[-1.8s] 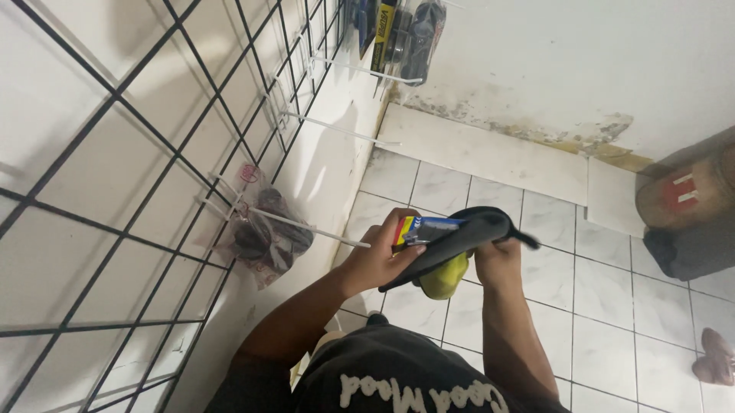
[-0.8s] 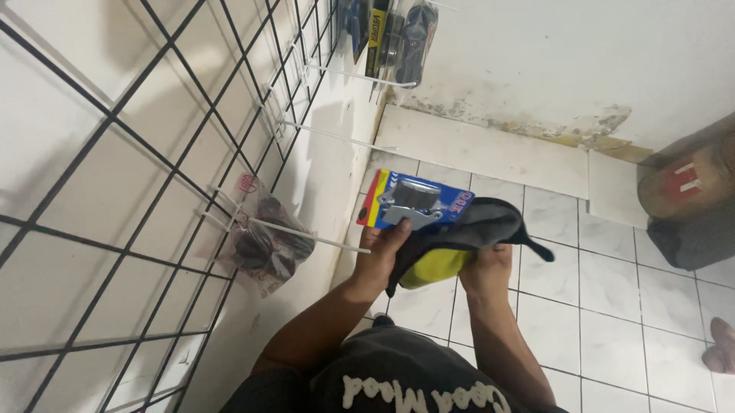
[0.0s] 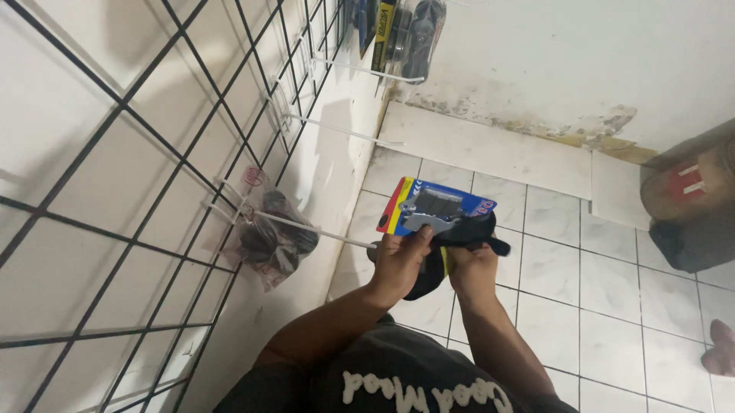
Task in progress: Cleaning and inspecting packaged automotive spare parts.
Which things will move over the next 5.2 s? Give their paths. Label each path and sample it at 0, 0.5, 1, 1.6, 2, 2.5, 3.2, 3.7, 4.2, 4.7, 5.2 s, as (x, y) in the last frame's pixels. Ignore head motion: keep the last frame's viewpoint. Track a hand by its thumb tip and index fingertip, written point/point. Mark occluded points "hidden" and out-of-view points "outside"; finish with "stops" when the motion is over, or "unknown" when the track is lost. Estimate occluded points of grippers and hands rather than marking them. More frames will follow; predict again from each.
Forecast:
blue brake pad package: (435, 211) (433, 208) (433, 210) (436, 217) (427, 213) (428, 215) (436, 220) (433, 228) (422, 222) (420, 217) (438, 232)
gray and yellow cloth: (455, 244) (455, 248) (449, 251) (452, 251) (453, 257) (456, 259) (457, 250) (463, 239) (459, 238) (497, 241) (452, 242)
left hand: (433, 226)/(430, 219) (428, 228)/(422, 210) (429, 237)/(422, 221) (431, 243)/(427, 228) (424, 239)/(418, 219) (424, 238)/(410, 209) (428, 239)/(419, 211) (431, 247)/(429, 227) (428, 245)/(429, 228) (416, 238)/(407, 209) (433, 247)/(424, 236)
right hand: (439, 237)/(452, 227) (442, 236)/(444, 237) (440, 236)/(451, 234) (448, 237)/(455, 231) (451, 238)/(459, 236) (451, 246)/(462, 223) (446, 244)/(455, 222) (453, 241)/(454, 231) (463, 231)/(457, 225) (518, 237)/(499, 221) (488, 242)/(471, 227)

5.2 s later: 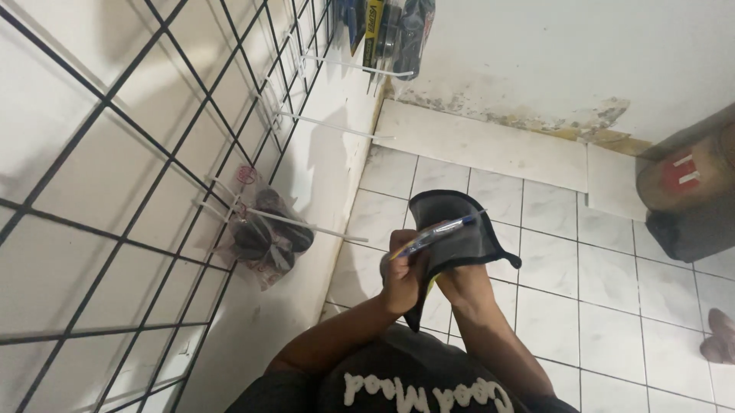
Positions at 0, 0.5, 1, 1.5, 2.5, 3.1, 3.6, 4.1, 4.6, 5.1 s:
blue brake pad package: (435, 233) (436, 232) (438, 231) (425, 226) (443, 204) (440, 213) (437, 225) (439, 232) stops
gray and yellow cloth: (450, 243) (449, 243) (448, 242) (452, 244) (465, 248) (465, 260) (459, 263) (463, 261) (459, 263) (461, 268)
left hand: (430, 248)/(421, 238) (428, 247)/(419, 242) (427, 244)/(421, 238) (420, 248)/(422, 238) (436, 236)/(432, 204) (430, 238)/(421, 201) (435, 253)/(423, 219) (430, 257)/(421, 222) stops
right hand: (486, 242)/(469, 228) (484, 243)/(470, 229) (477, 242)/(464, 230) (479, 238)/(469, 228) (470, 231)/(465, 225) (468, 240)/(466, 237) (466, 243)/(465, 243) (465, 248)/(466, 250) (462, 247)/(464, 251) (456, 248)/(459, 255)

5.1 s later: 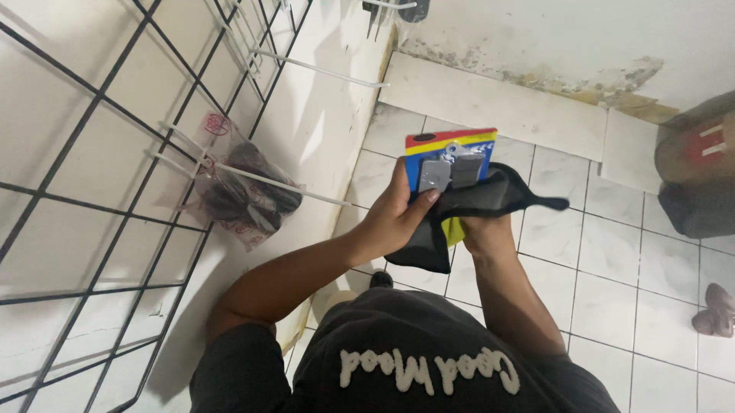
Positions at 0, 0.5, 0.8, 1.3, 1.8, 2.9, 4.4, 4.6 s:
gray and yellow cloth: (469, 206) (471, 203) (470, 206) (474, 212) (468, 201) (471, 199) (467, 227) (468, 225)
left hand: (435, 195)/(429, 157) (438, 194)/(433, 156) (432, 192)/(432, 154) (435, 192)/(436, 156) (445, 200)/(442, 163) (435, 195)/(434, 156) (441, 205)/(437, 161) (441, 202)/(442, 165)
right hand: (465, 185)/(467, 192) (469, 179)/(471, 189) (469, 188)/(471, 201) (451, 191)/(455, 195) (447, 198)/(454, 192) (448, 204)/(446, 202) (473, 215)/(474, 208) (479, 215)/(480, 207)

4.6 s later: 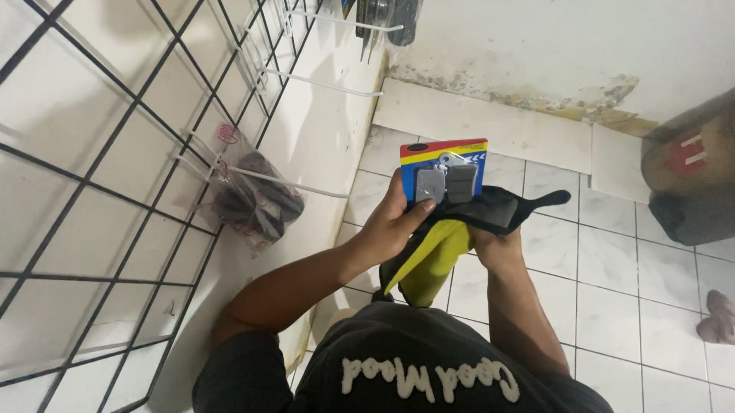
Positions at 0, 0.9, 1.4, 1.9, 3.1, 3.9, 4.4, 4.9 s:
blue brake pad package: (443, 178) (453, 185) (451, 185) (444, 174) (451, 188) (455, 190) (452, 182) (456, 184)
gray and yellow cloth: (457, 229) (460, 220) (463, 217) (463, 221) (473, 223) (473, 224) (455, 228) (462, 229)
left hand: (429, 206)/(428, 171) (438, 210)/(436, 183) (437, 209)/(434, 184) (428, 199)/(429, 174) (430, 207)/(433, 183) stops
right hand: (466, 219)/(467, 211) (461, 220)/(465, 208) (458, 216)/(463, 200) (466, 217)/(472, 202) (481, 214)/(488, 202) (480, 213)/(489, 202) (450, 202)/(458, 193) (492, 201)/(500, 193)

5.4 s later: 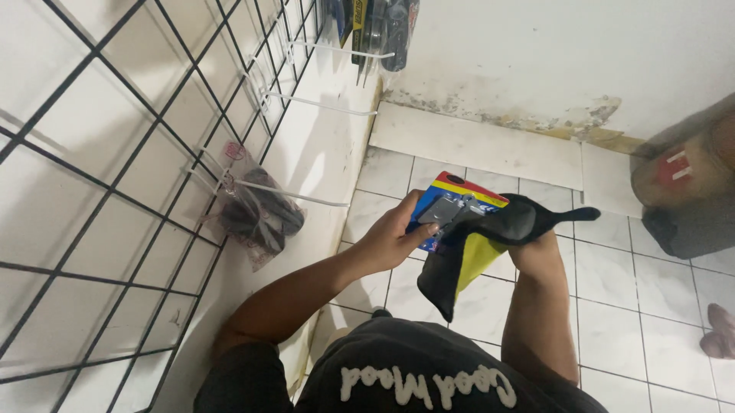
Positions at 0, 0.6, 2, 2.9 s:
blue brake pad package: (454, 211) (438, 213) (430, 186) (433, 175)
gray and yellow cloth: (479, 240) (481, 235) (462, 218) (456, 220)
left hand: (433, 227)/(436, 204) (425, 221)/(434, 175) (421, 209)/(393, 144) (426, 212)/(420, 175)
right hand: (513, 215)/(522, 208) (507, 212)/(516, 205) (476, 202)/(485, 197) (453, 210)/(468, 198)

